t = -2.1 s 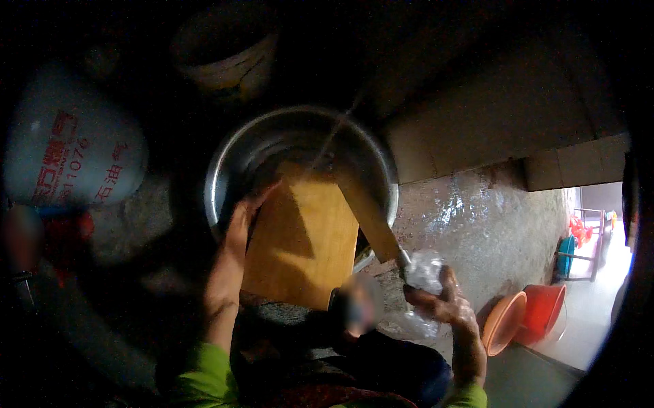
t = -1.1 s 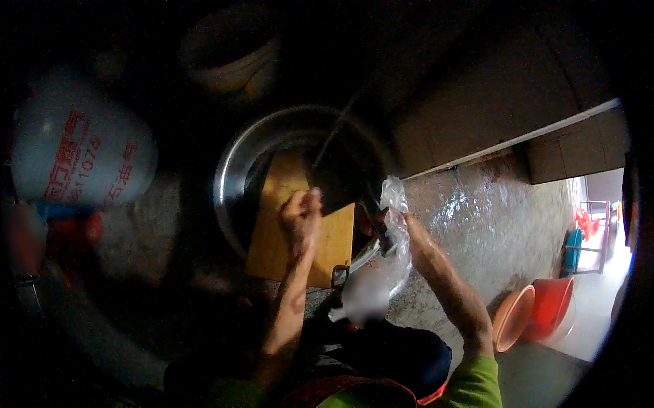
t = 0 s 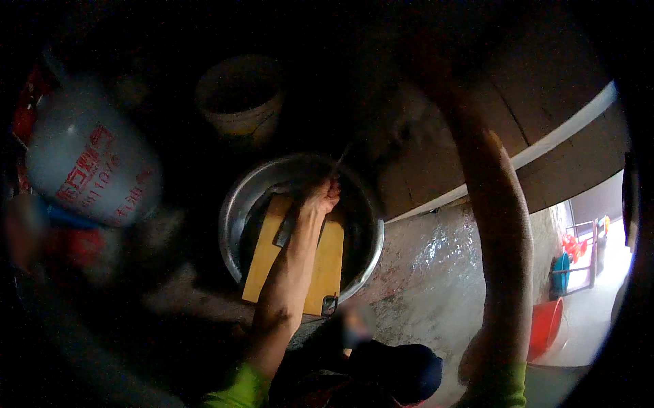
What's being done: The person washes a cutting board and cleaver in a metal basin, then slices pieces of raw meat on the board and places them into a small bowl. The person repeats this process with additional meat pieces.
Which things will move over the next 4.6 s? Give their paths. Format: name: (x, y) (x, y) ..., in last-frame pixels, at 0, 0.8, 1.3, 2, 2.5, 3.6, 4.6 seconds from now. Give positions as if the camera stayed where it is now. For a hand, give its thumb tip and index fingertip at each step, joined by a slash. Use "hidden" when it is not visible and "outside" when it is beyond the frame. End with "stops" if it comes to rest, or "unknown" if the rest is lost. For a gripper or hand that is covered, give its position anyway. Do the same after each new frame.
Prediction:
wooden cutting board: (298, 255) (298, 255) (298, 255) (298, 255) (298, 255) (275, 246) (275, 255)
steel cleaver: (294, 212) (296, 237) (317, 186) (308, 214) (284, 247) (265, 222) (242, 228)
clear plastic bag: (414, 122) (431, 120) (430, 121) (429, 116) (401, 108) (372, 254) (348, 280)
deep metal basin: (301, 233) (301, 233) (301, 233) (301, 233) (301, 233) (291, 233) (284, 251)
left hand: (330, 169)/(335, 179) (308, 264)/(294, 251) (325, 217)/(321, 210) (274, 232)/(271, 219) (260, 276)/(251, 263) (241, 247)/(210, 232) (220, 251)/(201, 248)
right hand: (408, 189)/(419, 177) (338, 306)/(342, 304) (335, 314)/(339, 312) (338, 318)/(342, 315) (359, 301)/(364, 293) (372, 235)/(382, 233) (359, 255)/(355, 259)

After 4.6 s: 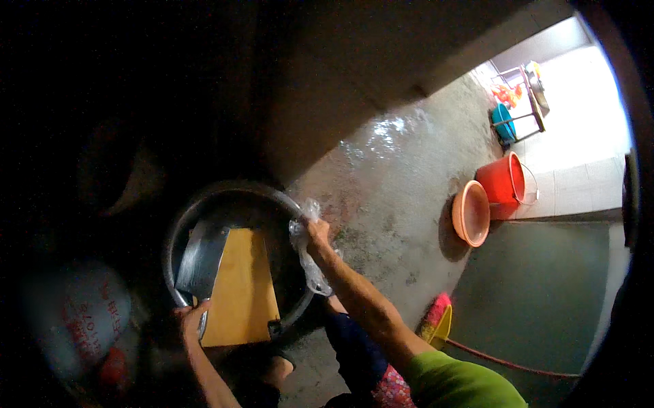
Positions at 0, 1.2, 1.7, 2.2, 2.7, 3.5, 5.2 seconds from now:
wooden cutting board: (239, 290) (530, 136) (554, 98) (566, 81) (571, 92) (576, 104) (593, 109)
steel cleaver: (201, 263) (546, 78) (567, 79) (579, 65) (586, 92) (585, 110) (598, 82)
clear plastic bag: (309, 245) (548, 206) (569, 175) (581, 155) (587, 159) (596, 161) (604, 108)
deep metal basin: (243, 261) (554, 125) (571, 105) (580, 86) (588, 107) (590, 119) (599, 121)
left hand: (204, 302)/(191, 308) (553, 85)/(523, 61) (565, 70)/(548, 52) (577, 56)/(560, 41) (581, 74)/(569, 65) (583, 91)/(571, 80) unknown
right hand: (304, 218)/(302, 222) (557, 195)/(552, 200) (578, 171)/(575, 175) (591, 156)/(586, 160) (596, 171)/(591, 173) (595, 182)/(590, 183) (602, 112)/(597, 118)

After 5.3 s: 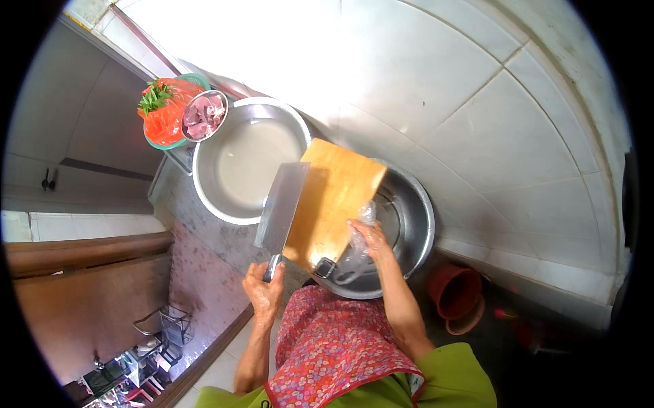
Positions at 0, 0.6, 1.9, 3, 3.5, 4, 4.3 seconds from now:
wooden cutting board: (331, 208) (310, 187) (313, 180) stops
steel cleaver: (283, 209) (280, 220) (146, 218) (165, 190) (261, 154) (343, 202) (349, 207)
clear plastic bag: (358, 245) (346, 236) (179, 188) (185, 160) stops
left hand: (282, 267)/(272, 266) (284, 271)/(274, 272) (158, 249)/(159, 255) (166, 227)/(166, 228) (197, 171)/(200, 175) (223, 116)/(214, 119) (213, 114)/(215, 114)
right hand: (350, 221)/(357, 222) (343, 210)/(349, 215) (193, 156)/(186, 159) (184, 180)/(186, 177) (238, 186)/(231, 194) (334, 235)/(336, 238) (333, 239)/(334, 245)

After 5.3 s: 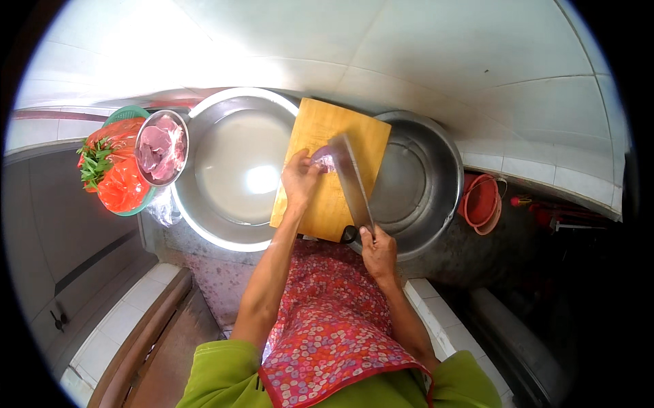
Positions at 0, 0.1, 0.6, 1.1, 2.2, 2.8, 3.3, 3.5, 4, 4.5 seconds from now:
steel cleaver: (352, 184) (352, 182) (343, 187) (341, 188) (350, 195) (356, 181) (354, 172) (356, 169) (353, 166) (366, 188)
small dark red meat piece: (325, 159) (327, 159) (331, 155) (331, 153) (329, 154) (335, 139) stops
large dark red meat piece: (149, 155) (149, 155) (149, 155) (149, 155) (149, 155) (149, 155) (153, 147) (146, 154) (205, 180) (326, 177)
left hand: (314, 166)/(308, 154) (311, 167)/(306, 158) (325, 170)/(325, 161) (323, 172)/(326, 160) (314, 166)/(311, 157) (276, 148)/(269, 138) (164, 150)/(154, 145) (151, 158)/(149, 152) (197, 168)/(218, 158) (330, 192)/(325, 172)
right hand: (366, 228)/(367, 229) (364, 227)/(365, 225) (360, 233)/(359, 223) (359, 238)/(361, 226) (370, 243)/(372, 242) (370, 222)/(373, 227) (369, 210)/(372, 211) (369, 207)/(373, 210) (366, 206)/(372, 208) (381, 227)/(384, 233)

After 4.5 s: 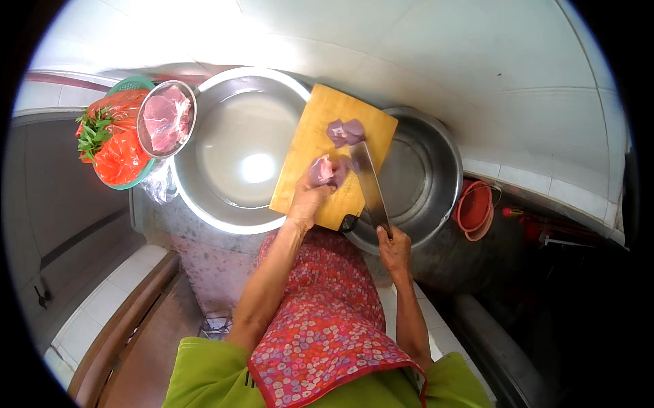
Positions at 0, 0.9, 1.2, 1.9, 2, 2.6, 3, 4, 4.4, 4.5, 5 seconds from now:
steel cleaver: (369, 186) (365, 198) (364, 196) (339, 184) (340, 184) (330, 177) (334, 181) (371, 185) (376, 185) (376, 183) (356, 183)
large dark red meat piece: (330, 170) (330, 169) (316, 175) (321, 168) (321, 168) (319, 169) (320, 180) (322, 119) (326, 104) (321, 107) (321, 108)
left hand: (332, 187)/(328, 164) (322, 187)/(315, 172) (308, 196)/(301, 190) (325, 187)/(319, 173) (324, 186)/(319, 173) (325, 184)/(321, 178) (324, 188)/(316, 175) (307, 105)/(316, 104) (322, 102)/(308, 91) (317, 111)/(300, 101) (323, 161)/(319, 159)
right hand: (380, 227)/(383, 234) (378, 239)/(378, 241) (380, 237)/(381, 236) (384, 218)/(382, 205) (386, 216)/(384, 203) (374, 197)/(370, 192) (378, 205)/(374, 202) (398, 225)/(398, 220) (398, 224)/(399, 219) (397, 221)/(399, 217) (379, 223)/(380, 224)

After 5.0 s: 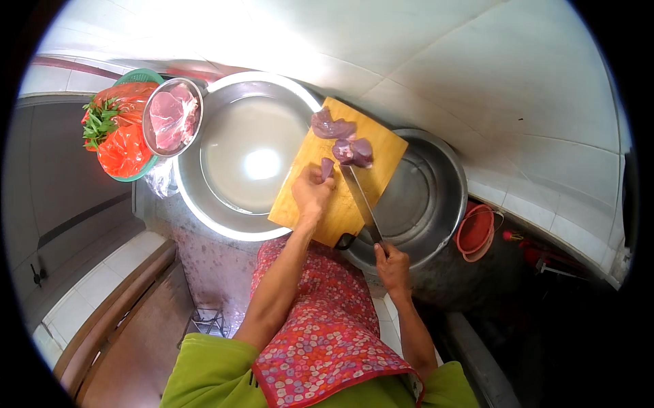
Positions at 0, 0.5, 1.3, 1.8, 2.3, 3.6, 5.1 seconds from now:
steel cleaver: (360, 202) (358, 201) (340, 204) (335, 197) (333, 194) (331, 210) (327, 218)
dark red meat strip: (326, 169) (320, 175) (315, 180) (316, 178) (317, 179) (314, 183) (313, 184)
left hand: (329, 176)/(325, 173) (327, 184)/(316, 180) (317, 197)/(323, 176) (315, 193)/(321, 175) (316, 192)/(319, 174) (310, 195)/(306, 190) (306, 196)/(304, 197)
right hand: (378, 246)/(379, 245) (373, 246)/(374, 248) (373, 244)/(376, 231) (368, 238)/(368, 227) (364, 233)/(365, 227) (363, 247)/(363, 242) (362, 253)/(362, 247)

